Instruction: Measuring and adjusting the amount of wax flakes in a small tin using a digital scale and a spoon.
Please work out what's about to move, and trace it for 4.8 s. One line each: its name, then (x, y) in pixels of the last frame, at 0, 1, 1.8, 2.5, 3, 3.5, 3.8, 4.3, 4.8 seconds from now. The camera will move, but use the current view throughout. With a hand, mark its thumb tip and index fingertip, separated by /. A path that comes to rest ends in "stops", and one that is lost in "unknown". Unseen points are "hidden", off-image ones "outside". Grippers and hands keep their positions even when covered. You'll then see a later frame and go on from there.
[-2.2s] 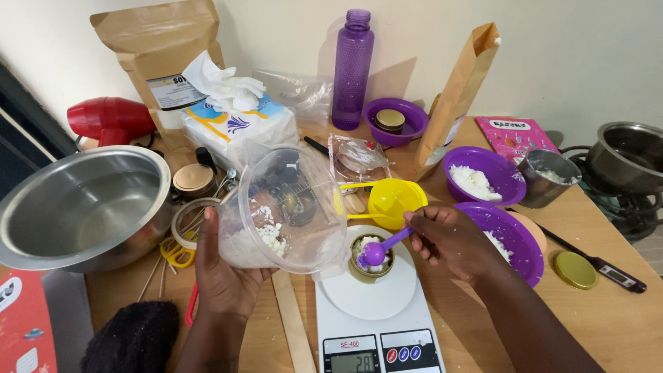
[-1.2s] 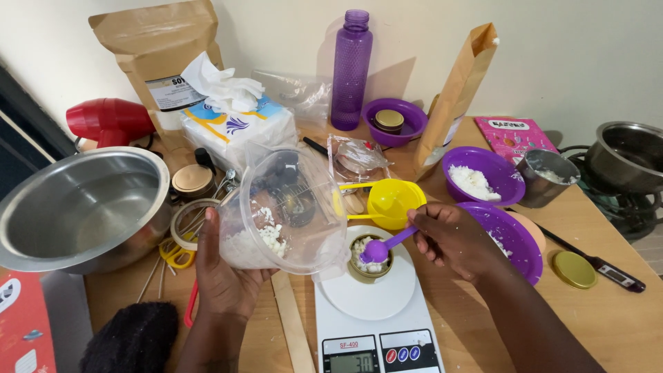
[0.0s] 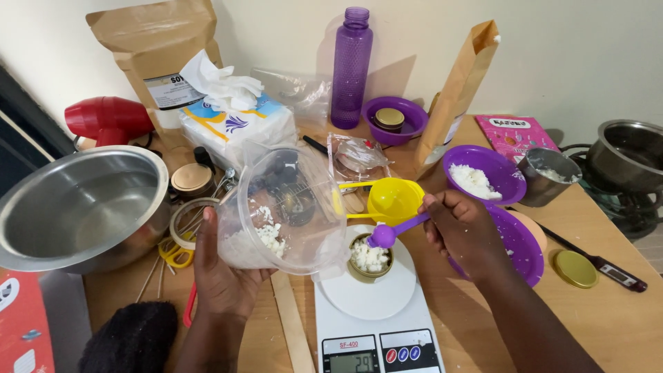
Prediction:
right hand: (429, 197)/(421, 217) (412, 203)/(416, 222) (409, 206)/(417, 224) (426, 197)/(436, 214) (426, 202)/(432, 216) (425, 204)/(432, 217) (424, 207)/(429, 217) (426, 204)/(434, 217) (417, 217)/(425, 226)

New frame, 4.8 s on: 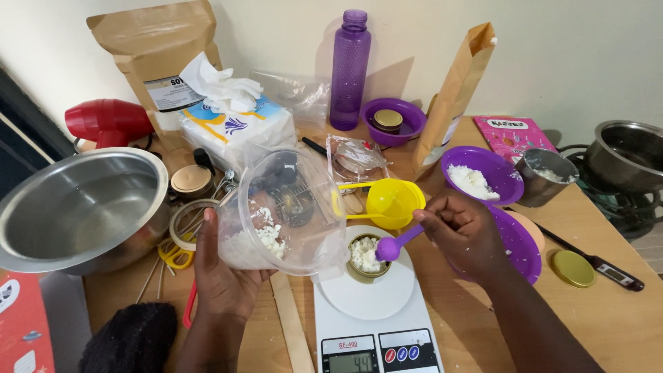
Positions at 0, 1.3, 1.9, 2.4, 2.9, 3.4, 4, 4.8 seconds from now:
clear plastic measuring jug: (281, 213) (281, 212) (284, 222) (281, 232) (277, 225) (287, 230) (287, 221) (276, 210)
purple measuring spoon: (399, 241) (412, 210) (308, 220) (288, 208) (280, 245) (268, 236) (302, 199) (394, 228)
left hand: (206, 213)/(249, 199) (206, 213)/(247, 197) (203, 218)/(245, 192) (217, 221)/(242, 197) (210, 221)/(243, 196) (222, 220)/(265, 208) (210, 218)/(255, 192) (195, 218)/(243, 196)
right hand: (417, 217)/(425, 226) (454, 186)/(450, 198) (350, 205)/(345, 206) (317, 217)/(309, 223) (298, 241)/(297, 254) (290, 220)/(282, 231) (343, 177)/(326, 183) (437, 215)/(423, 217)

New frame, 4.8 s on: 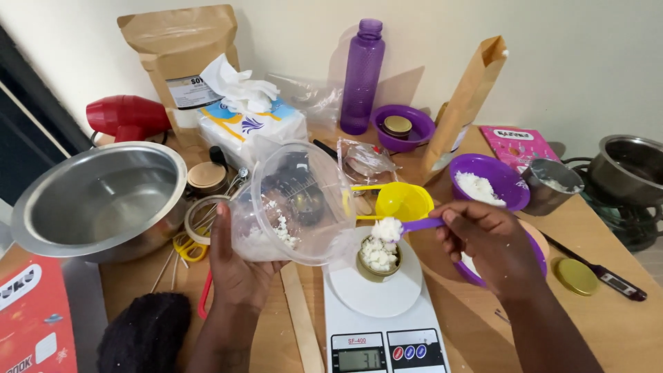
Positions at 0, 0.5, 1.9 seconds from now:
purple measuring spoon: (405, 227) (399, 250) (395, 256)
right hand: (447, 216)/(433, 218) (432, 235)/(420, 237) (425, 240)/(420, 246)

